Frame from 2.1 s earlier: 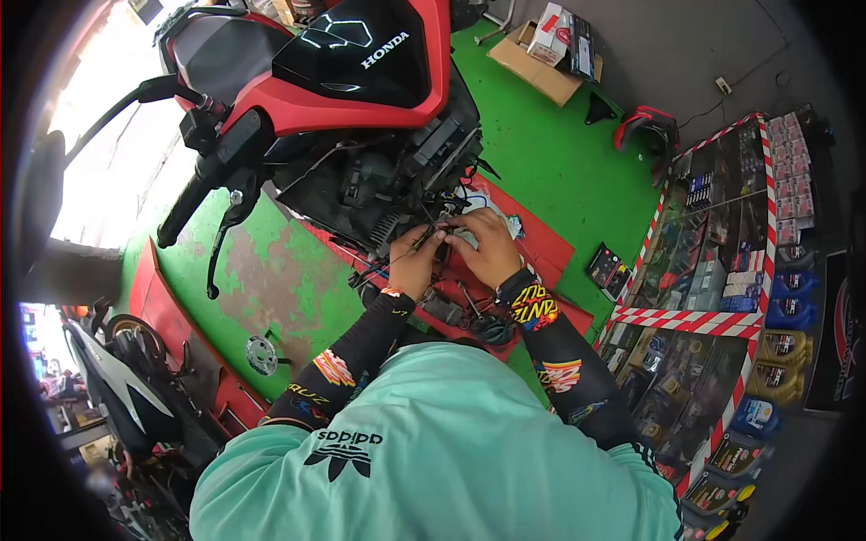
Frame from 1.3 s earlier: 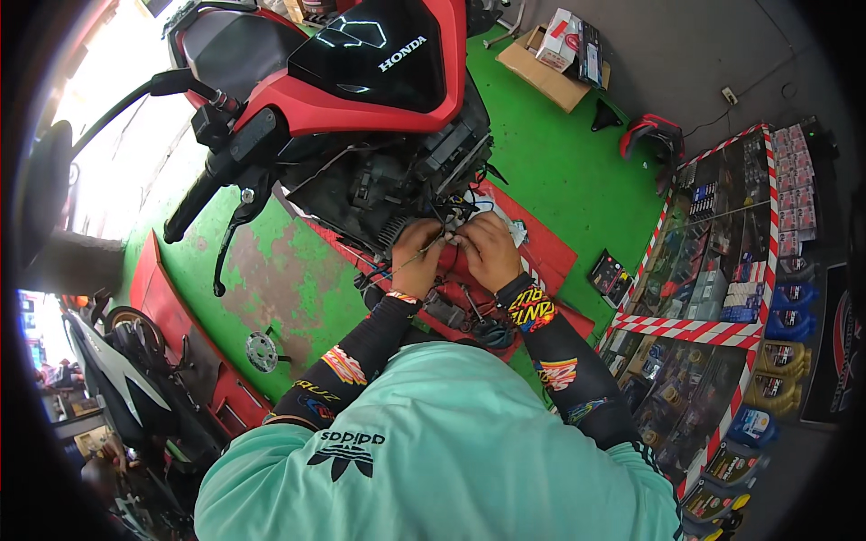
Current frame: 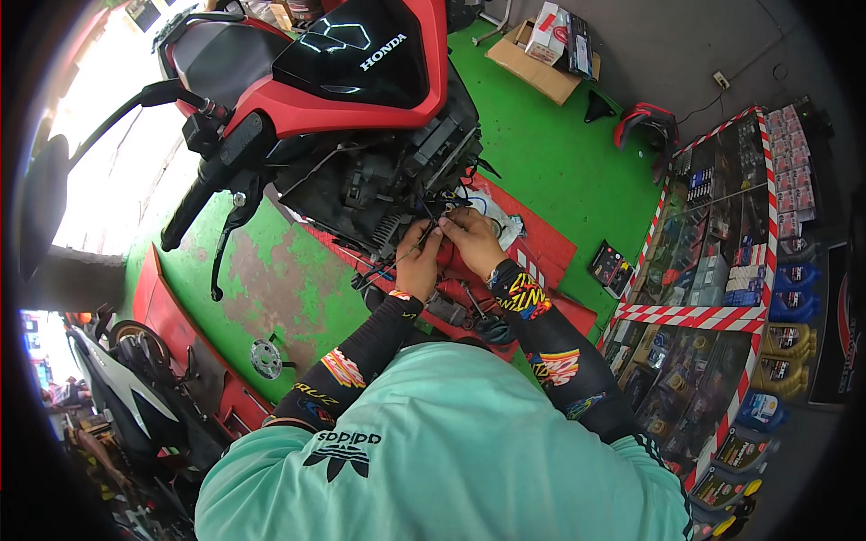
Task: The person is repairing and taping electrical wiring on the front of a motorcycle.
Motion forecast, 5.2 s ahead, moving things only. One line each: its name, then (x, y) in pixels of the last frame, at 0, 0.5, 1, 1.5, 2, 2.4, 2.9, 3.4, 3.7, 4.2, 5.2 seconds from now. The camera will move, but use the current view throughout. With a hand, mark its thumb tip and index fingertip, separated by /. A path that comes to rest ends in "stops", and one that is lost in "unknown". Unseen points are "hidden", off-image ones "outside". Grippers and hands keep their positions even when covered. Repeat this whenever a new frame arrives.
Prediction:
right hand: (441, 226)/(445, 221) (454, 233)/(461, 215) (451, 239)/(458, 232) (447, 260)/(447, 253) (446, 261)/(443, 248) (449, 234)/(452, 226) (449, 238)/(451, 232) (452, 233)/(455, 224) (445, 232)/(451, 223) (452, 239)/(456, 225) (453, 232)/(453, 218)

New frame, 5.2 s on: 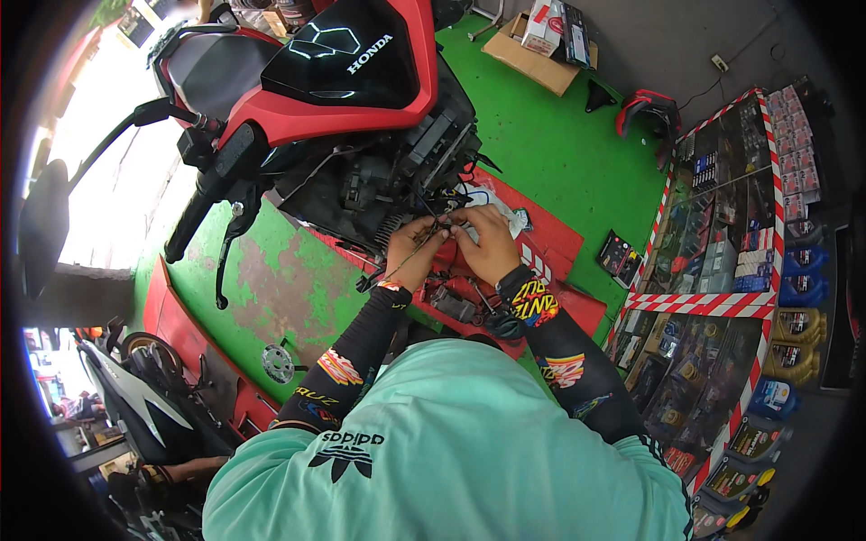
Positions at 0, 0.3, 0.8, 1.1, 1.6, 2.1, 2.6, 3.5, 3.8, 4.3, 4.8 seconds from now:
left hand: (443, 234)/(443, 220) (438, 234)/(438, 227) (433, 235)/(431, 223) (433, 232)/(428, 220) (437, 235)/(443, 229) (443, 234)/(441, 229) (439, 238)/(439, 238) (436, 233)/(434, 233) (431, 230)/(430, 229) (436, 234)/(435, 224) (437, 235)/(439, 232)
right hand: (456, 230)/(455, 216) (452, 232)/(452, 225) (451, 236)/(453, 232) (446, 241)/(450, 237) (449, 235)/(452, 228) (454, 227)/(459, 229) (449, 241)/(453, 239) (450, 232)/(452, 225) (450, 237)/(452, 231) (447, 237)/(452, 233) (446, 237)/(450, 226)

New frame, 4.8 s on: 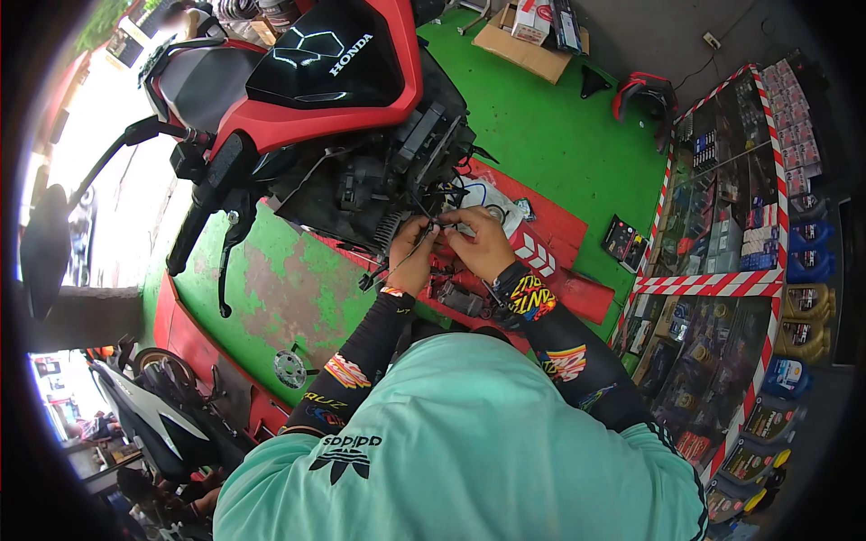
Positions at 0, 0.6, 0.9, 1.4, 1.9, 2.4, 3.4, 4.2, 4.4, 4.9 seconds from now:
bundle of electrical wires: (437, 223) (438, 223) (435, 225) (438, 218) (436, 215) (436, 218) (435, 210) (446, 196) stops
left hand: (436, 230)/(437, 227) (439, 230)/(442, 224) (432, 230)/(436, 223) (434, 222)/(435, 218) (433, 223)/(436, 218) (435, 238)/(432, 224) (392, 303)/(392, 293) (353, 322)/(355, 303) (338, 328)/(339, 307) (407, 364)/(426, 345)
right hand: (444, 231)/(447, 220) (447, 227)/(452, 225) (447, 240)/(450, 231) (451, 246)/(447, 224) (445, 222)/(448, 215) (446, 226)/(450, 218) (434, 226)/(436, 216) (537, 308)/(532, 313) (547, 319)/(538, 328) (476, 342)/(481, 341)

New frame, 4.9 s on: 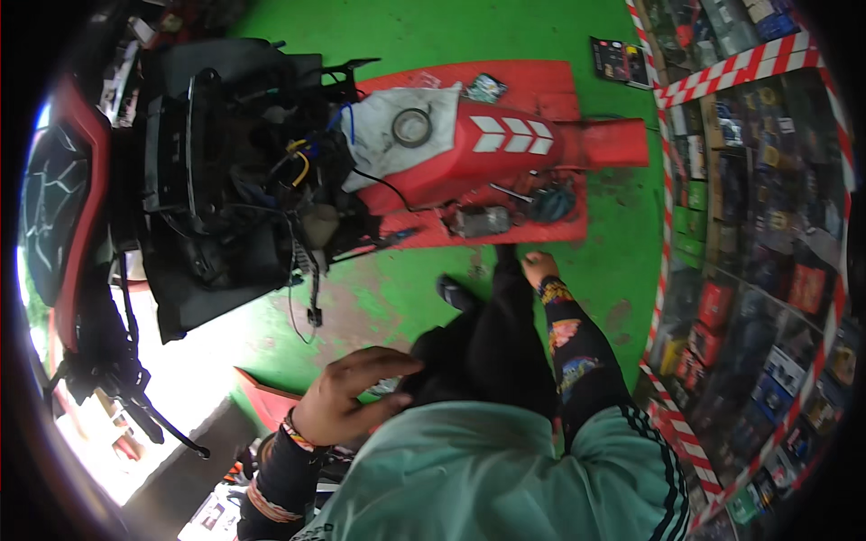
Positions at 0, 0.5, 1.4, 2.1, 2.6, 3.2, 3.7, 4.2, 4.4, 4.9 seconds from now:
roll of black electrical tape: (411, 127) (381, 138) (542, 253) (547, 255) (544, 238) (524, 327) (396, 456) (335, 457) (320, 454) (318, 476)
left hand: (403, 399)/(412, 365) (375, 162)/(371, 134) (520, 223)/(519, 213) (517, 228)/(513, 217) (539, 258)/(543, 244) (536, 350)/(522, 282) (419, 461)/(377, 503) (343, 453)/(320, 462) (326, 447)/(303, 457) (330, 490)/(308, 476)
right hand: (520, 260)/(525, 256) (502, 259)/(509, 246) (552, 256)/(543, 259) (559, 258)/(548, 261) (549, 259)/(559, 243) (580, 319)/(592, 303) (428, 456)/(427, 428) (340, 462)/(345, 438) (331, 465)/(336, 445) (343, 483)/(346, 479)

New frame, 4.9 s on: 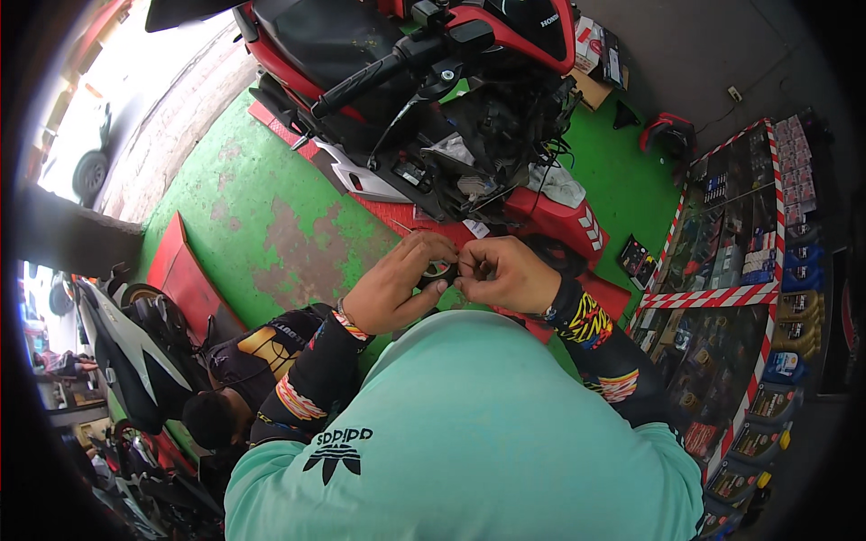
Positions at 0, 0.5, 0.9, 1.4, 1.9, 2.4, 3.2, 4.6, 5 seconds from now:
roll of black electrical tape: (438, 272) (447, 279) (408, 267) (419, 253) (403, 261) (414, 251) (551, 202) hidden hidden
strip of black tape: hidden hidden hidden hidden (431, 261) (465, 258) hidden hidden (616, 247)
left hand: (444, 286)/(451, 260) (450, 299)/(463, 269) (425, 281)/(434, 255) (447, 282)/(436, 221) (405, 275)/(411, 252) (433, 260)/(430, 254) (553, 207)/(562, 199) (516, 228)/(497, 225) (562, 206)/(573, 186)
right hand: (461, 288)/(473, 284) (488, 311)/(500, 303) (550, 302)/(565, 300) (439, 280)/(447, 243) (452, 262)/(446, 246) (495, 261)/(488, 230) (546, 223)/(553, 176) (672, 250)/(663, 249) (628, 240)/(614, 235)

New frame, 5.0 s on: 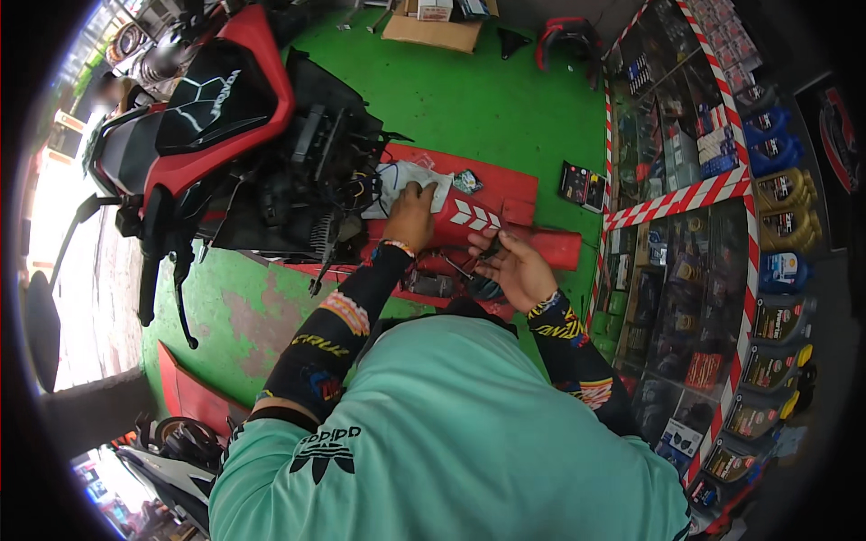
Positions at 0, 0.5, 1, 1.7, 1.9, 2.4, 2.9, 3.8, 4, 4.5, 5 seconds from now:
bundle of electrical wires: (368, 185) (368, 185) (361, 199) (358, 198) (364, 205) (371, 186) (388, 186) stops
strip of black tape: (492, 248) (452, 236) (377, 224) (384, 205) (386, 200) (391, 186) (402, 191) (395, 195) (394, 197) (388, 190) (394, 195)
left hand: (430, 212)/(433, 183) (394, 236)/(387, 219) (351, 215)/(346, 197) (381, 245)/(382, 236) (368, 223)/(372, 210) (369, 196)/(387, 190) (393, 194)/(405, 193) (388, 198)/(399, 196) stops
right hand: (503, 234)/(486, 233) (454, 223)/(443, 225) (374, 204)/(365, 200) (363, 211)/(376, 195) (366, 206)/(382, 193) (375, 193)/(389, 186) (397, 185)/(404, 190) (399, 195)/(396, 185) (394, 199)/(396, 193) (395, 190)/(396, 183) (397, 190)/(399, 199)

